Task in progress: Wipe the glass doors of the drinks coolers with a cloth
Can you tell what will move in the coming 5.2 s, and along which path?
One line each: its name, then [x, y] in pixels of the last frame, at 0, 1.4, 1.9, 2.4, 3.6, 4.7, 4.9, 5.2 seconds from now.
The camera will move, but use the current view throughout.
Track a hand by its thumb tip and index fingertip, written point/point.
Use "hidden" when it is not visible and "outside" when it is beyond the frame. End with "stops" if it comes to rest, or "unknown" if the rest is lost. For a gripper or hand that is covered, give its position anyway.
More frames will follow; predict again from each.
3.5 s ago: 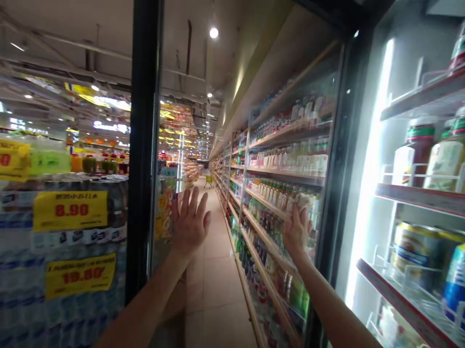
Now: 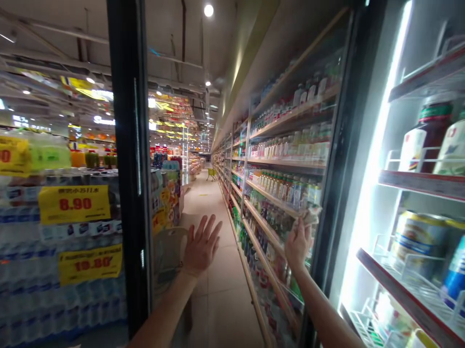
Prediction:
crumpled whitish cloth: [305, 220] [237, 196] [232, 157] [179, 211] [290, 144] [235, 140] [272, 133] [241, 151]
right hand: [291, 232]/[295, 217] [234, 213]/[228, 200] [226, 175]/[221, 160] [181, 229]/[164, 225] [277, 163]/[276, 149] [238, 161]/[231, 146] [263, 152]/[261, 138] [246, 166]/[241, 152]

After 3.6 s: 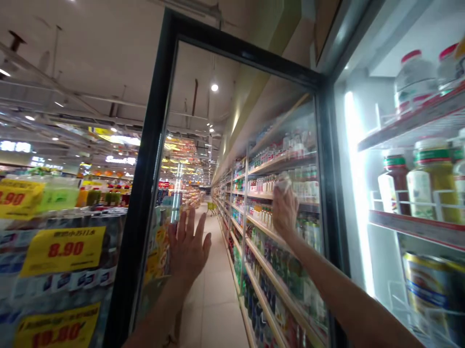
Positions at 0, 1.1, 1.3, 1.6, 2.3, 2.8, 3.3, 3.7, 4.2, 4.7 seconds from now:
crumpled whitish cloth: [283, 187] [235, 185] [266, 178] [240, 194] [261, 202] [236, 205] [194, 183] [240, 232] [198, 264] [187, 256]
left hand: [207, 233]/[205, 214] [202, 201]/[199, 184] [202, 203]/[199, 185] [202, 202]/[199, 184] [201, 209]/[198, 192] [228, 218]/[232, 200] [213, 187]/[207, 171] [243, 230]/[251, 215] [200, 271]/[210, 255] [192, 262]/[196, 243]
right hand: [274, 204]/[272, 191] [238, 203]/[231, 191] [260, 194]/[257, 182] [245, 208]/[240, 195] [261, 219]/[256, 207] [241, 223]/[237, 206] [272, 217]/[275, 200] [271, 217]/[276, 200] [273, 218]/[277, 201] [274, 221]/[278, 204]

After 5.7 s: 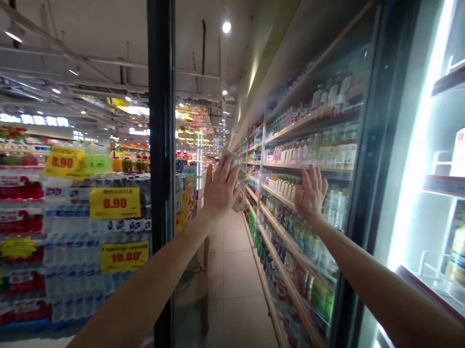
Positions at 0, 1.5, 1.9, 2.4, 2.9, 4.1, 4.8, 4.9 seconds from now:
crumpled whitish cloth: [233, 181] [254, 193] [236, 176] [225, 185] [228, 202] [220, 185] [251, 211] [250, 222]
left hand: [241, 195]/[246, 178] [256, 201]/[267, 188] [243, 187]/[250, 171] [228, 190]/[234, 173] [229, 207]/[236, 192] [222, 192]/[228, 176] [252, 212]/[263, 201] [253, 215]/[265, 206]

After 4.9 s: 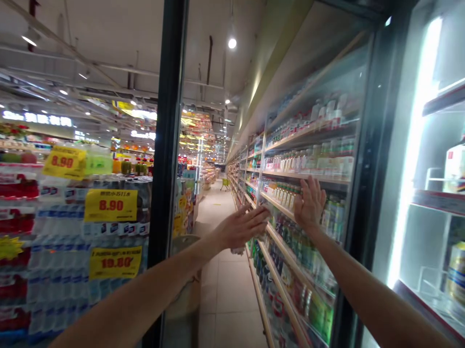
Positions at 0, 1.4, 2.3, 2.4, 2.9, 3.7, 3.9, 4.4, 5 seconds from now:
crumpled whitish cloth: [248, 230] [335, 206] [279, 245] [317, 251] [297, 259] [328, 248] [311, 243] [301, 239] [309, 222]
left hand: [253, 223]/[265, 214] [232, 201]/[231, 181] [231, 233]/[234, 217] [231, 233]/[234, 218] [231, 249]/[237, 235] [230, 259]/[237, 244] [229, 258]/[237, 243] [229, 248]/[235, 233] [227, 234]/[230, 218]
right hand: [297, 196]/[301, 180] [321, 201]/[330, 188] [276, 253]/[275, 238] [302, 254]/[308, 240] [286, 268]/[288, 251] [317, 247]/[327, 232] [304, 241]/[311, 225] [293, 241]/[297, 223] [297, 226]/[308, 208]

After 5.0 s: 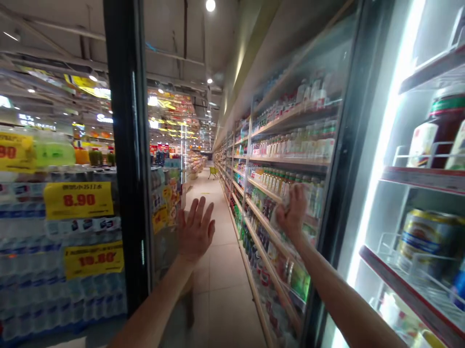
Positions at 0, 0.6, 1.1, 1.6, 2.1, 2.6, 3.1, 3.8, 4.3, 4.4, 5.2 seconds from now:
crumpled whitish cloth: [292, 203] [310, 184] [321, 190] [295, 180] [258, 169] [245, 162] [268, 147] [234, 162] [223, 163] [238, 159] [299, 173]
left hand: [212, 221]/[214, 204] [212, 221]/[214, 205] [217, 197]/[213, 176] [215, 196]/[211, 177] [214, 196]/[210, 177] [215, 196]/[210, 176] [213, 197]/[210, 178] [200, 160]/[190, 136] [199, 160]/[190, 137] [199, 160]/[190, 137] [208, 172]/[204, 149]
right hand: [281, 207]/[291, 190] [298, 185]/[305, 170] [311, 186]/[319, 174] [287, 182]/[290, 169] [253, 180]/[250, 164] [243, 174]/[238, 157] [262, 154]/[262, 136] [235, 168]/[225, 150] [225, 171]/[214, 153] [241, 168]/[232, 151] [288, 169]/[295, 154]

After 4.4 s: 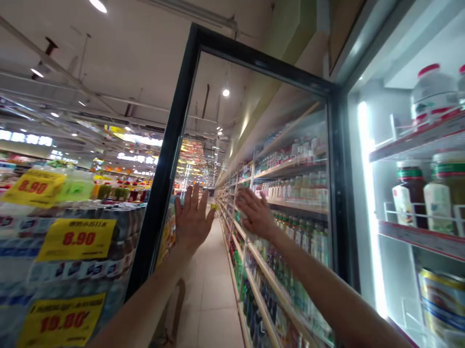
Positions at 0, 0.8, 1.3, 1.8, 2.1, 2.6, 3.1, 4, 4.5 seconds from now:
crumpled whitish cloth: [245, 207] [301, 222] [311, 233] [316, 236] [277, 234] [253, 256] [278, 250] [298, 242] [288, 250]
left hand: [213, 208]/[208, 189] [219, 219]/[218, 199] [224, 222]/[218, 201] [221, 229]/[227, 214] [228, 234]/[228, 212] [227, 233]/[228, 214] [225, 239]/[224, 220] [225, 244]/[226, 225] [224, 244]/[226, 224]
right hand: [248, 215]/[240, 200] [290, 218]/[296, 203] [300, 227]/[305, 213] [305, 232]/[311, 219] [272, 243]/[270, 225] [252, 263]/[246, 245] [270, 257]/[270, 237] [285, 245]/[289, 228] [280, 256]/[282, 239]

